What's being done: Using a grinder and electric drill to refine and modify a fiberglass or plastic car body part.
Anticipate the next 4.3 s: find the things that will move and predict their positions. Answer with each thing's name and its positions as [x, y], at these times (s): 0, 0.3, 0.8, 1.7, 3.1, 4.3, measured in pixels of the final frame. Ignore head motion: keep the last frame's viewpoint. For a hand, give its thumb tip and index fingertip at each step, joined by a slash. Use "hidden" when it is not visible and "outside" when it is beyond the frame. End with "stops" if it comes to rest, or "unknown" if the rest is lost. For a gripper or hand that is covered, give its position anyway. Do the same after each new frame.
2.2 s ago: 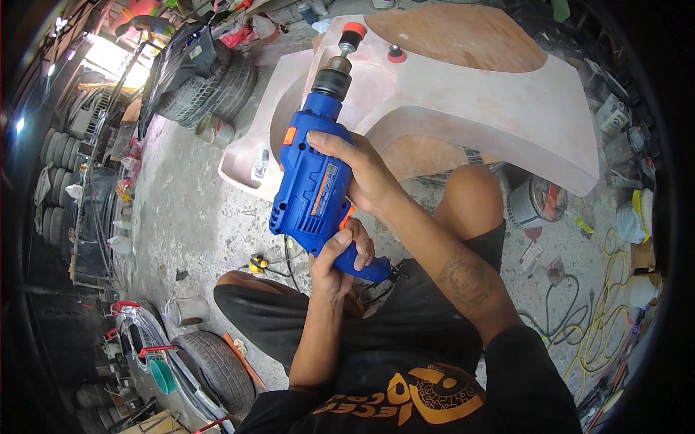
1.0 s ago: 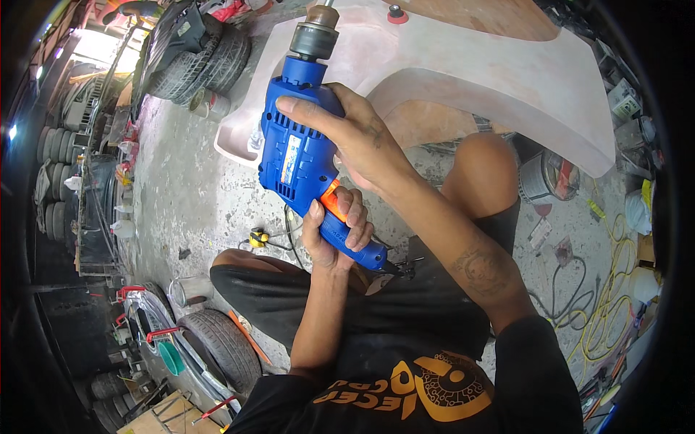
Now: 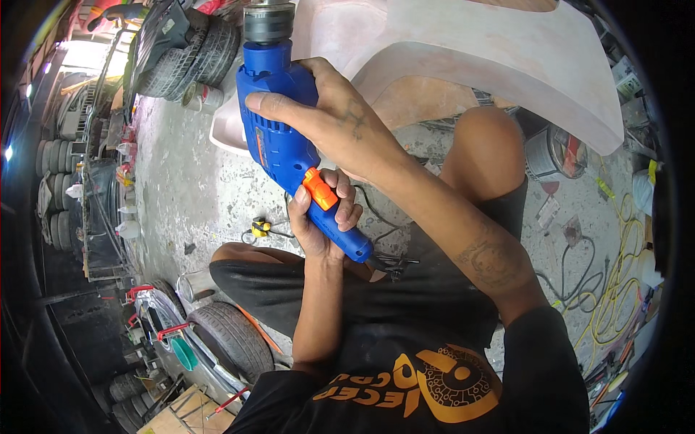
left hand: [292, 189]/[329, 180] [300, 190]/[330, 184] [310, 195]/[335, 182] [315, 193]/[337, 180] [292, 196]/[328, 160] [332, 208]/[342, 205]
right hand: [255, 103]/[282, 85] [253, 107]/[285, 85] [250, 115]/[292, 84] [252, 112]/[293, 82] [262, 102]/[282, 83] [278, 82]/[263, 84]

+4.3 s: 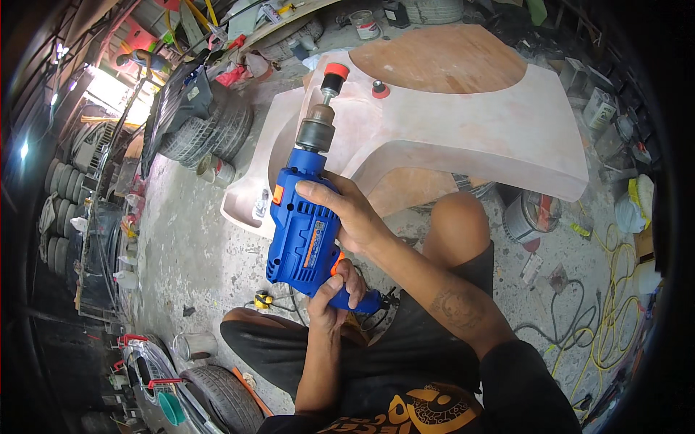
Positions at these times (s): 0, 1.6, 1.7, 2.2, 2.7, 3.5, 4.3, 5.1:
left hand: [336, 277]/[343, 276] [335, 275]/[343, 275] [334, 277]/[345, 270] [338, 272]/[339, 245] [338, 269]/[335, 245] [339, 268]/[336, 246] [346, 265]/[330, 242] [350, 264]/[333, 245]

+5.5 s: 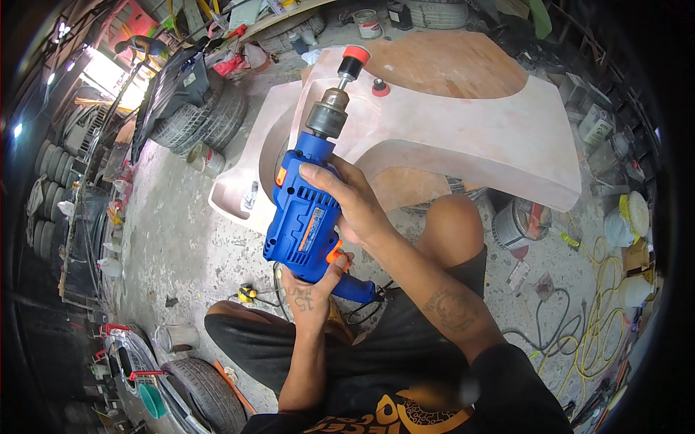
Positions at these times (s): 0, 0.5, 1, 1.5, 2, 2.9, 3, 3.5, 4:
left hand: [342, 260]/[323, 242] [338, 258]/[318, 241] [334, 273]/[345, 249] [329, 277]/[340, 266] [332, 274]/[341, 269] [334, 267]/[339, 250] [335, 268]/[336, 251] [334, 266]/[329, 250] [333, 263]/[328, 247]

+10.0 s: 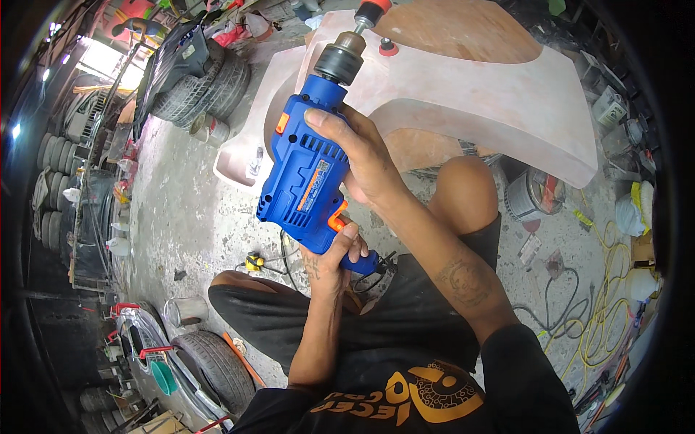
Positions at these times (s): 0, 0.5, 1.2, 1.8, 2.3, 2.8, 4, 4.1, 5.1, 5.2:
left hand: [352, 226]/[338, 205] [345, 225]/[337, 205] [306, 232]/[340, 208] [328, 235]/[340, 215] [330, 230]/[346, 209] [343, 224]/[343, 207] [350, 225]/[345, 204] [349, 225]/[344, 202] [346, 242]/[355, 238] [345, 243]/[354, 240]
right hand: [315, 114]/[296, 113] [312, 114]/[302, 113] [265, 159]/[309, 122] [272, 158]/[309, 127] [276, 150]/[304, 124] [298, 129]/[304, 117] [304, 123]/[310, 117] [303, 123]/[309, 117] [329, 117]/[298, 124] [328, 119]/[297, 124]

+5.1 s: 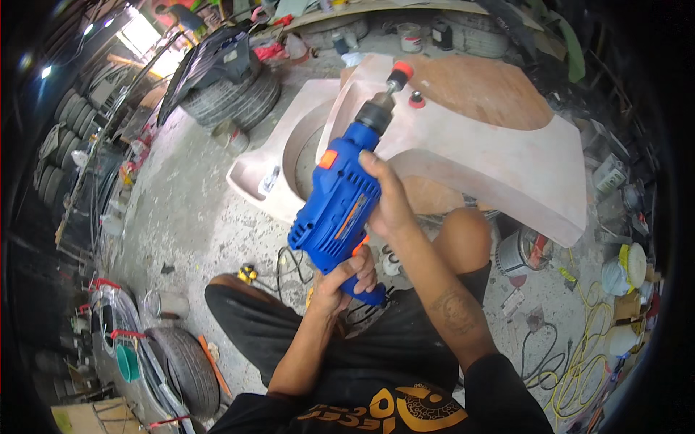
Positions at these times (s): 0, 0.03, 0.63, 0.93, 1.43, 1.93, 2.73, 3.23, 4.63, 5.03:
blue electric drill with sanding attachment: [342, 195] [340, 198] [340, 198] [343, 198] [339, 206] [237, 218] [407, 259] [420, 263] [416, 256] [423, 260]
left hand: [357, 260]/[364, 259] [356, 261]/[363, 261] [356, 261]/[363, 258] [363, 260]/[368, 254] [343, 248]/[356, 216] [227, 272]/[263, 222] [391, 332]/[373, 280] [397, 331]/[383, 282] [376, 321]/[398, 295] [405, 344]/[405, 298]
right hand: [366, 152]/[336, 151] [365, 153]/[335, 152] [363, 154]/[338, 152] [369, 152]/[342, 154] [359, 156]/[336, 161] [219, 173]/[224, 173] [458, 189]/[396, 205] [466, 202]/[427, 216] [447, 188]/[388, 197] [456, 189]/[402, 200]

